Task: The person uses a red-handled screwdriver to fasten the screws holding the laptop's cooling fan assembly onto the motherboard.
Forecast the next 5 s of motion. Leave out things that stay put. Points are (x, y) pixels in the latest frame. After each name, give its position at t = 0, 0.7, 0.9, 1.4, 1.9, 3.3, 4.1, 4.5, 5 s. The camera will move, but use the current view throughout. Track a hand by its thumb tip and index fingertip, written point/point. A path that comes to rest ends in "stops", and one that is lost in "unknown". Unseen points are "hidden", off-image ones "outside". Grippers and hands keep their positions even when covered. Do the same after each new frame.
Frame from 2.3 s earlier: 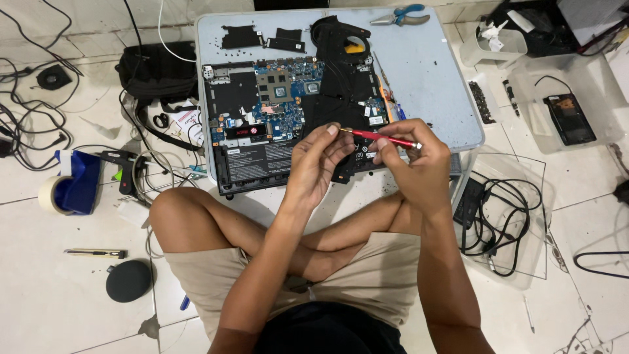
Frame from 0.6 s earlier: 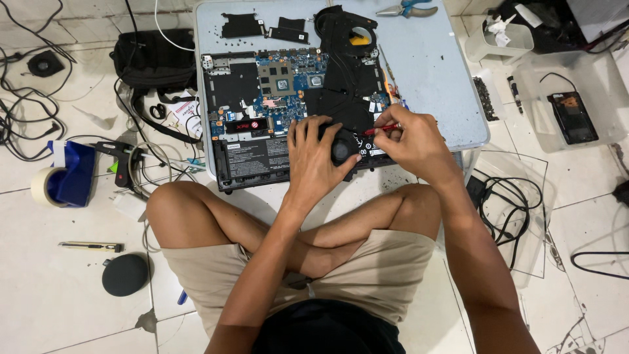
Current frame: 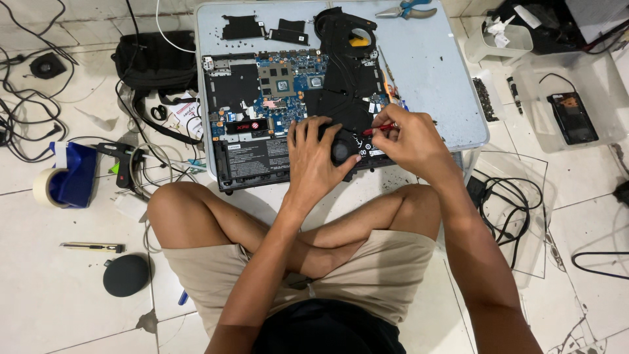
left hand: (356, 158)/(339, 129) (354, 150)/(348, 136) (355, 143)/(351, 135) (354, 138)/(351, 135) (354, 140)/(350, 134) (345, 149)/(341, 136) stops
right hand: (377, 133)/(377, 127) (368, 128)/(372, 126) stops

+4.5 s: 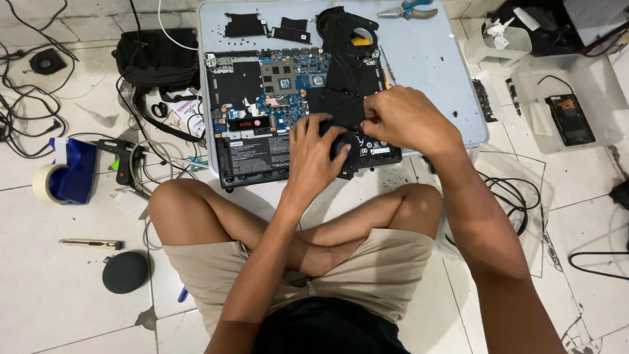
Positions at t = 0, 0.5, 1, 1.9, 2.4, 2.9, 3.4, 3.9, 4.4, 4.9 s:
red-handled screwdriver: (372, 118) (373, 118) (373, 118) (392, 113) (418, 127) (394, 121) (250, 26) (210, 26) (251, 14) (389, 133)
left hand: (346, 147)/(343, 135) (347, 146)/(343, 133) (346, 147)/(342, 135) (340, 145)/(337, 131) (317, 138)/(315, 126) (312, 133)/(309, 128) (269, 112)/(270, 108) (246, 104)/(247, 98) (248, 98)/(251, 93) (354, 143)/(355, 136)
right hand: (366, 124)/(379, 127) (368, 123)/(376, 123) (367, 124)/(377, 124) (379, 117)/(378, 117) (418, 134)/(414, 128) (395, 127)/(382, 124) (243, 32)/(251, 35) (216, 32)/(218, 33) (232, 20)/(242, 33) (355, 137)/(357, 138)

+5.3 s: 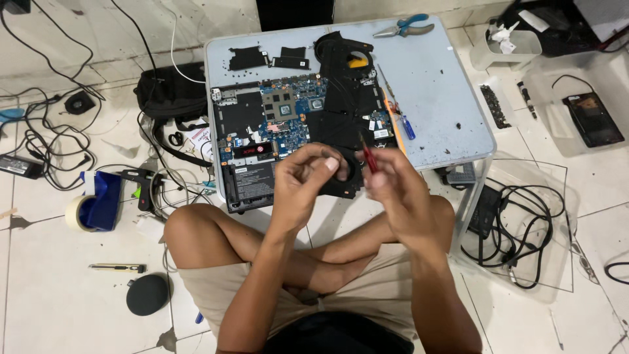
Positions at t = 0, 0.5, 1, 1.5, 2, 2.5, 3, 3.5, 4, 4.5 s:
red-handled screwdriver: (371, 160) (374, 183) (377, 188) (379, 188) (383, 193) (386, 178) (402, 176) (381, 184) (376, 187) (375, 186)
left hand: (336, 161)/(338, 159) (345, 172)/(348, 168) (349, 178)/(352, 173) (351, 182)/(352, 175) (347, 183)/(347, 175) (342, 161)/(345, 157) (336, 167)/(338, 151) (360, 197)/(340, 167) (360, 187)/(340, 160) (358, 187)/(340, 161)
right hand: (374, 175)/(363, 154) (385, 188)/(375, 176) (388, 192)/(379, 179) (387, 193)/(384, 179) (386, 195)/(387, 182) (386, 179)/(391, 173) (396, 176)/(400, 172) (375, 189)/(374, 181) (372, 190)/(371, 182) (370, 190)/(369, 184)

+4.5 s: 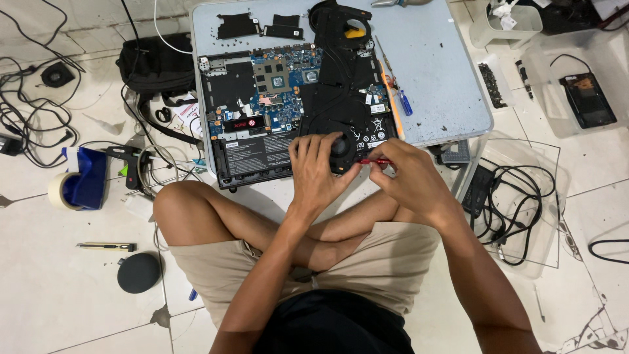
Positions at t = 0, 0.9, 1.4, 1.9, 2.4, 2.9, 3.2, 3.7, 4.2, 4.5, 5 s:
red-handled screwdriver: (376, 161) (359, 153) hidden hidden hidden hidden hidden hidden hidden hidden hidden
left hand: (358, 162)/(340, 135) (345, 179)/(340, 155) (342, 171)/(339, 159) stops
right hand: (371, 165)/(370, 158) (358, 157)/(361, 152) (356, 153)/(360, 149) stops

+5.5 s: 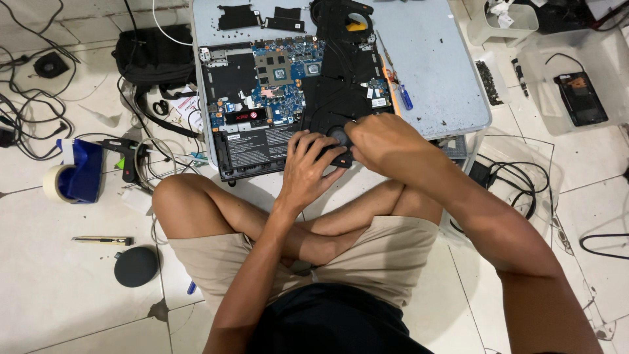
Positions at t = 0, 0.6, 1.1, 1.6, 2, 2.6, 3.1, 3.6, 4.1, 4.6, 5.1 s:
left hand: (346, 163)/(344, 152) (346, 162)/(344, 151) (346, 164)/(345, 151) (346, 164)/(343, 152) (346, 165)/(344, 151) (347, 163)/(344, 150) (346, 163)/(343, 149) (346, 163)/(343, 150) (346, 163)/(343, 150) (346, 164)/(343, 150) (345, 166)/(333, 137)
right hand: (358, 147)/(359, 137) (360, 142)/(362, 140) (353, 147)/(354, 134) (358, 145)/(356, 133) (357, 145)/(357, 133) (356, 149)/(358, 136) (357, 144)/(363, 140) (358, 145)/(368, 144) (357, 150)/(357, 135) (357, 148)/(358, 136) (342, 104)/(349, 97)

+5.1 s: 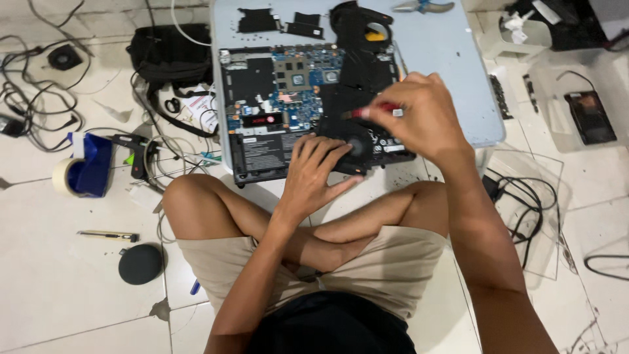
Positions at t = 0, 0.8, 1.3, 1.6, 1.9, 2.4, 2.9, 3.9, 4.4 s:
red-handled screwdriver: (375, 110) (237, 2) (236, 11) (235, 17) (232, 4) (363, 142) (378, 187) (376, 210) (381, 209)
left hand: (362, 177)/(352, 147) (228, 94)/(228, 87) (218, 94)/(219, 87) (219, 95)/(220, 88) (221, 86)/(225, 82) (343, 154)/(342, 150) (357, 172)/(359, 172) (340, 201)/(339, 196) (340, 194)/(341, 194)
right hand: (364, 115)/(372, 109) (239, 7)/(244, 10) (238, 19)/(250, 20) (243, 18)/(250, 23) (223, 15)/(241, 25) (345, 148)/(338, 152) (385, 191)/(371, 186) (374, 215)/(375, 200) (382, 212)/(386, 201)

